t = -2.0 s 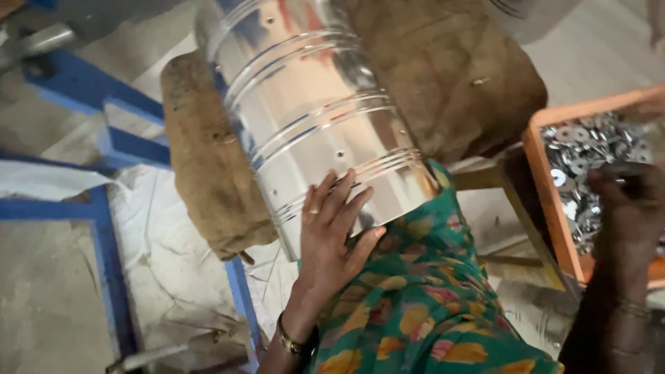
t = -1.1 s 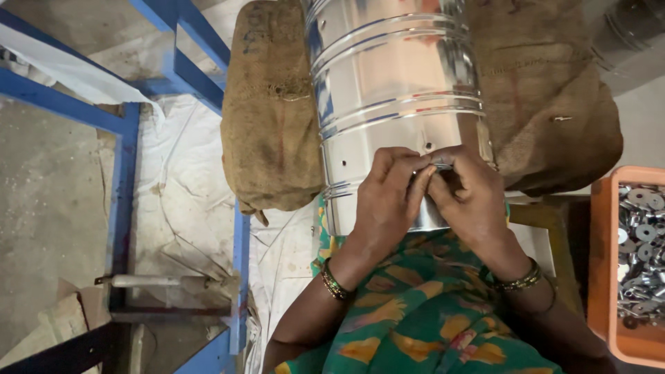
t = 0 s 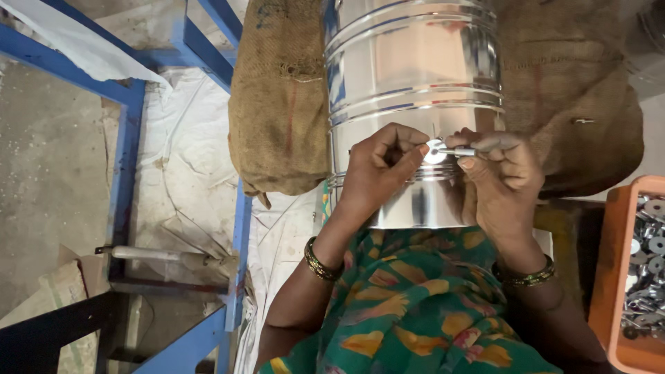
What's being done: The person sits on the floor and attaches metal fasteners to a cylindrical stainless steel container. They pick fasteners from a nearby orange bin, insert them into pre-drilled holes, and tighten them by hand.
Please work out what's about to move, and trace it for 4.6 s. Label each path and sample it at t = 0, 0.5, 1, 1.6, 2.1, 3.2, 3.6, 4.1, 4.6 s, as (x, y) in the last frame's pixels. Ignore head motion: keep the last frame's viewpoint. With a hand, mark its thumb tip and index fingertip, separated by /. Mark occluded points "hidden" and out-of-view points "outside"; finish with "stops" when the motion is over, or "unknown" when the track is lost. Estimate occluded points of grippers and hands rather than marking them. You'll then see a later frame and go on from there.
ribbed stainless steel container: (414, 91) (414, 91) (414, 91) (414, 91) (388, 71) (411, 62) (409, 65) (403, 82) (410, 75)
steel stud fastener: (459, 152) (453, 159) (475, 138) (442, 143) hidden (422, 139) (421, 134) (425, 133) (429, 132)
round metal washer: (434, 152) (436, 151) (462, 139) (436, 142) hidden (429, 140) hidden hidden hidden
left hand: (425, 150)/(424, 143) (424, 153)/(423, 146) (412, 143)/(412, 131) (411, 144)/(412, 135) (434, 182)/(435, 145) (428, 179)/(434, 149) (427, 174)/(434, 147) (419, 138)/(412, 105) (435, 139)/(433, 125)
right hand: (469, 155)/(480, 145) (446, 161)/(452, 149) (479, 141)/(485, 133) (451, 144)/(447, 128) (469, 162)/(466, 146) (651, 346)/(649, 350) (633, 337)/(630, 346) (598, 293)/(588, 274) (427, 178)/(423, 159)

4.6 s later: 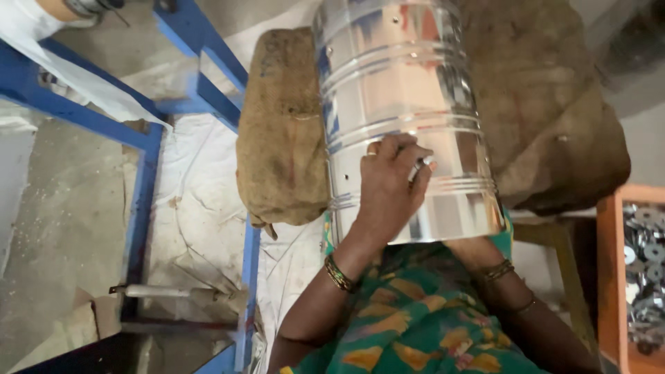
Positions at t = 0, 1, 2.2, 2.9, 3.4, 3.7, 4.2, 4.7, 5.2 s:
ribbed stainless steel container: (405, 112) (392, 117) (387, 117) (387, 121) (387, 122) (387, 115) (384, 116) stops
left hand: (431, 167)/(428, 155) (435, 171)/(427, 159) (429, 172)/(416, 161) stops
right hand: (429, 203)/(424, 185) (437, 206)/(435, 189) (451, 194)/(437, 179) (437, 204)/(437, 182) (462, 191)/(444, 179) (463, 186)/(443, 180) (464, 184)/(441, 172) stops

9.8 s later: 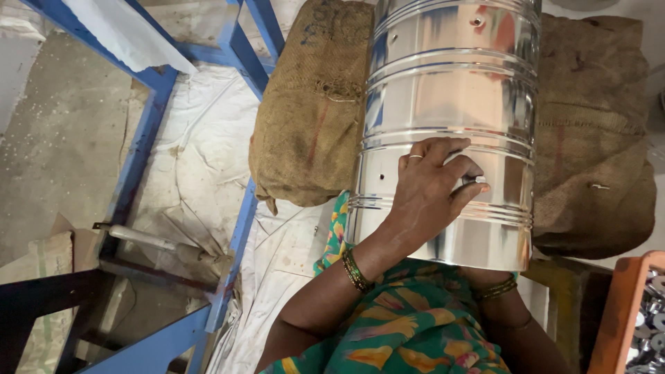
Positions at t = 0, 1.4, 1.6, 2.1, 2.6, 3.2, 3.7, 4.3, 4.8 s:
ribbed stainless steel container: (449, 122) (450, 119) (451, 120) (437, 118) (424, 120) (458, 150) (496, 119) (502, 121) (503, 126)
steel stud fastener: (476, 180) (476, 178) (475, 178) (388, 165) (385, 170) (408, 188) stops
left hand: (482, 191)/(471, 176) (480, 190)/(471, 175) (478, 187)/(472, 174) (398, 175)/(388, 153) (391, 177)/(380, 145) (431, 204)/(421, 159) (465, 220)/(472, 186) (462, 204)/(459, 189) (463, 201)/(458, 191)
right hand: (497, 201)/(471, 183) (503, 205)/(480, 187) (497, 206)/(479, 197) (463, 268)/(457, 258) (485, 230)/(505, 203) (520, 282)/(539, 233) (513, 277)/(528, 243) outside (618, 364)/outside

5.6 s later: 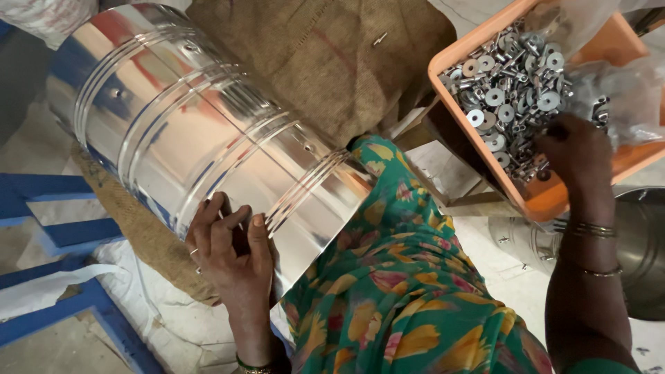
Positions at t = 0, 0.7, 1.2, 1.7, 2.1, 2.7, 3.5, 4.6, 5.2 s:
right hand: (538, 134)/(552, 131) (558, 117)/(555, 123) (524, 152)/(536, 149) (552, 129)/(552, 133) (527, 128)/(541, 131) (534, 130)/(544, 129) (519, 139)/(523, 139) (505, 145)/(511, 141) (552, 151)/(559, 149)

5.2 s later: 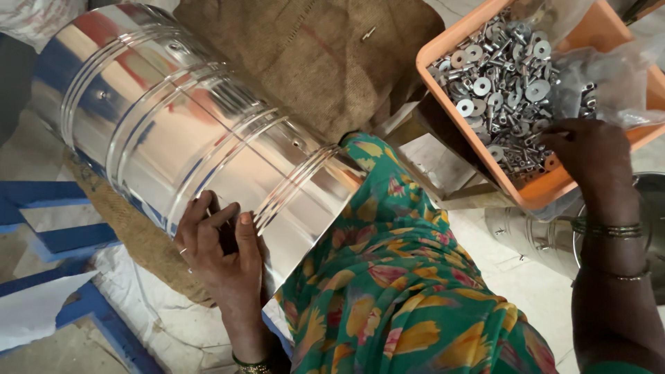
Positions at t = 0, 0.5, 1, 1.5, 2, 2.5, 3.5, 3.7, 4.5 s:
ribbed stainless steel container: (195, 140) (194, 143) (191, 141) (191, 143) (192, 143) (187, 162) (175, 195) stops
steel stud fastener: hidden hidden hidden hidden hidden (417, 139) (238, 210) (225, 216) (231, 213)
round metal washer: hidden hidden hidden hidden hidden (416, 142) (250, 201) (255, 199) (249, 190)
left hand: (246, 215)/(233, 210) (246, 217)/(234, 210) (245, 216)/(232, 211) (246, 216)/(233, 212) (245, 219)/(234, 213) (250, 219)/(230, 211) (247, 217)/(219, 205) (231, 221)/(215, 215) (233, 226)/(219, 215)
right hand: (540, 139)/(547, 138) (502, 139)/(515, 143) (520, 133)/(518, 136) (550, 114)/(547, 116) (505, 128)/(512, 124) (430, 127)/(414, 117) (259, 207)/(243, 193) (263, 198)/(247, 186) (260, 189)/(243, 175)

